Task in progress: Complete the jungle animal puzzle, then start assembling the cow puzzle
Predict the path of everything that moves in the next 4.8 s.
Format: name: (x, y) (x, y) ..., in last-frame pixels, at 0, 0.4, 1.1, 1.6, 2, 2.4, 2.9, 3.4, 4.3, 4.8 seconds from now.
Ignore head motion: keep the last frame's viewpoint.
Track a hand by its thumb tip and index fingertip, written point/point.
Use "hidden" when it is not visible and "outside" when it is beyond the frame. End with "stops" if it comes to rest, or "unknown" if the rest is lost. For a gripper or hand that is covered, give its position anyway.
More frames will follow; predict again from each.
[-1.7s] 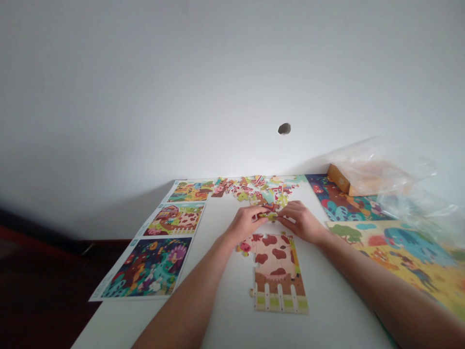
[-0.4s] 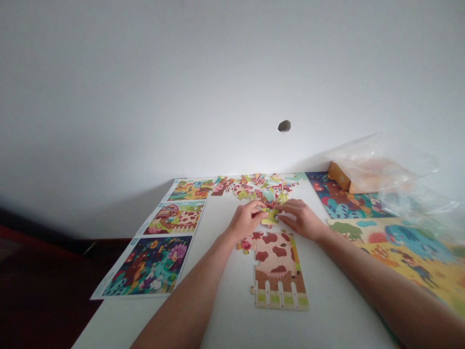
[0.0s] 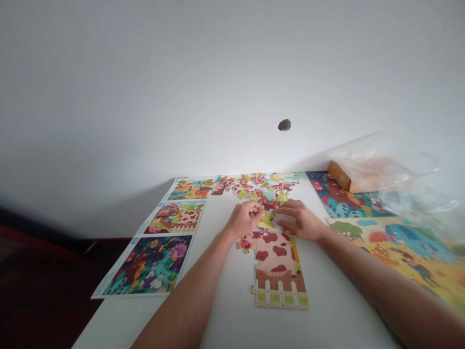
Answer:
left hand: (263, 215)/(263, 214) (264, 222)/(268, 218) (266, 228)/(272, 224) (265, 228)/(271, 226) (265, 228)/(271, 226) (265, 227)/(270, 222) (267, 227)/(269, 217) (266, 224)/(266, 215) (263, 225)/(270, 219) (263, 226)/(270, 219)
right hand: (278, 223)/(272, 213) (279, 234)/(270, 216) (280, 235)/(269, 213) (279, 235)/(269, 214) (279, 235)/(270, 216) (280, 235)/(270, 216) (279, 234)/(270, 215) (279, 221)/(275, 209) (288, 217)/(285, 204) (287, 220)/(281, 207)

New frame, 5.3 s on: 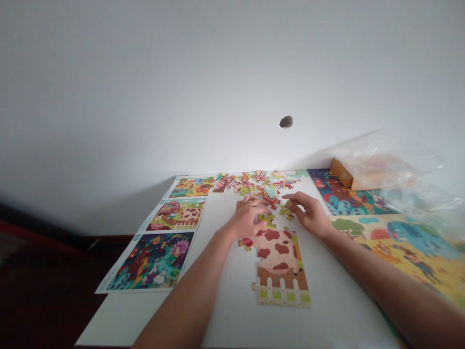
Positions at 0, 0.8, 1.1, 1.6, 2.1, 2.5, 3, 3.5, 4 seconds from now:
green puzzle piece: (288, 210) (280, 219) (279, 219) hidden hidden hidden hidden hidden hidden
light green puzzle piece: hidden hidden hidden (258, 207) (255, 217) stops
left hand: (265, 223)/(272, 216) (264, 223)/(271, 217) (268, 221)/(274, 211) (253, 203)/(255, 203) (252, 211)/(252, 214) (257, 216)/(260, 215) stops
right hand: (290, 203)/(284, 200) (284, 216)/(284, 217) (283, 214)/(284, 216) (282, 229)/(274, 212) (283, 227)/(276, 215) stops

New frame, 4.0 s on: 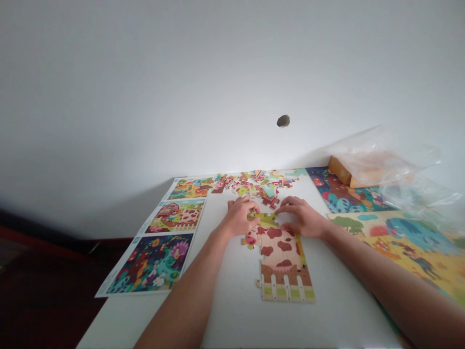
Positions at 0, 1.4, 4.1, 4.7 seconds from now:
left hand: (257, 219)/(258, 216) (252, 206)/(252, 200) unknown
right hand: (283, 226)/(276, 215) (280, 214)/(277, 200) unknown

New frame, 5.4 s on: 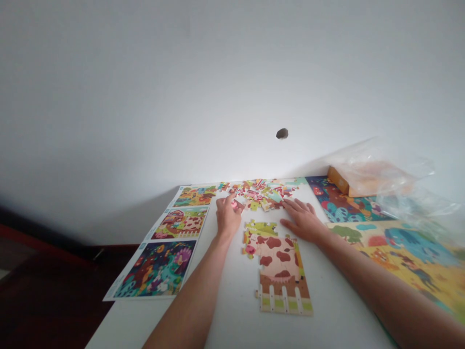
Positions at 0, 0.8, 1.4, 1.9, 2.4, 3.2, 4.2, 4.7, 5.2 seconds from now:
pink and brown puzzle piece: (236, 204) (274, 213) (274, 223) (276, 220) (276, 219) (246, 226) (240, 206) (239, 203) (231, 201)
left hand: (239, 208)/(236, 195) (269, 220)/(272, 209) (267, 212)/(268, 221) (268, 216)/(271, 214) (269, 220)/(269, 224) (243, 217)/(245, 225) (240, 207)/(243, 202) (265, 232)/(269, 220) (258, 218)/(257, 210)
right hand: (283, 220)/(281, 203) (282, 216)/(283, 216) (280, 223)/(285, 234) (281, 219)/(286, 231) (280, 218)/(286, 230) (283, 236)/(283, 230) (279, 243)/(277, 235) (277, 230)/(273, 216) (282, 220)/(280, 205)

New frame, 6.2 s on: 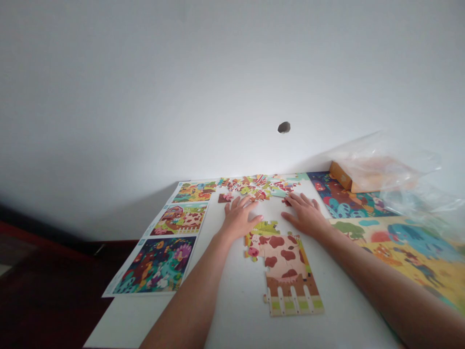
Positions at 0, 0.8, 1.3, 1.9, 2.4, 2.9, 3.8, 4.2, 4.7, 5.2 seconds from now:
pink and brown puzzle piece: (225, 198) (225, 198) (227, 198) (241, 198) (249, 203) (251, 208) hidden hidden hidden hidden
left hand: (260, 217)/(259, 203) (263, 220)/(261, 205) (244, 203)/(240, 198) (243, 207)/(241, 195) (245, 208)/(245, 198) (256, 212)/(257, 203) (253, 209)/(253, 200) stops
right hand: (284, 212)/(284, 198) (285, 212)/(286, 198) (284, 215)/(282, 204) (293, 206)/(293, 197) (302, 204)/(293, 199) (281, 216)/(280, 200) (281, 204)/(283, 193) (285, 198)/(285, 187) (282, 199)/(282, 187) (271, 198)/(268, 186)

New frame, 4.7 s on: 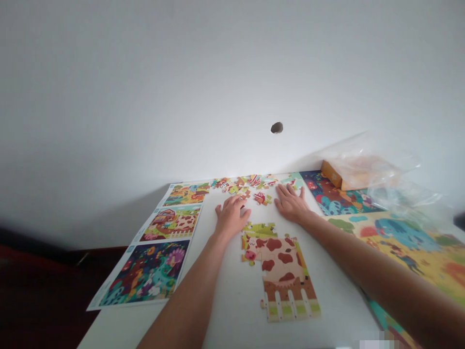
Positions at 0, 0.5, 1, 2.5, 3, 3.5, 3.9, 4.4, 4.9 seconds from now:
left hand: (248, 210)/(247, 203) (248, 209)/(247, 202) (248, 210)/(248, 202) (248, 210)/(252, 206) (238, 216)/(253, 205) (242, 210)/(250, 202) (239, 208)/(244, 199) (250, 214)/(253, 202) (260, 219)/(258, 205)
right hand: (276, 199)/(276, 187) (266, 198)/(262, 186) (271, 191)/(274, 186) (268, 195)/(267, 189) (265, 203)/(262, 193) (266, 202)/(263, 195) (269, 198)/(267, 194) stops

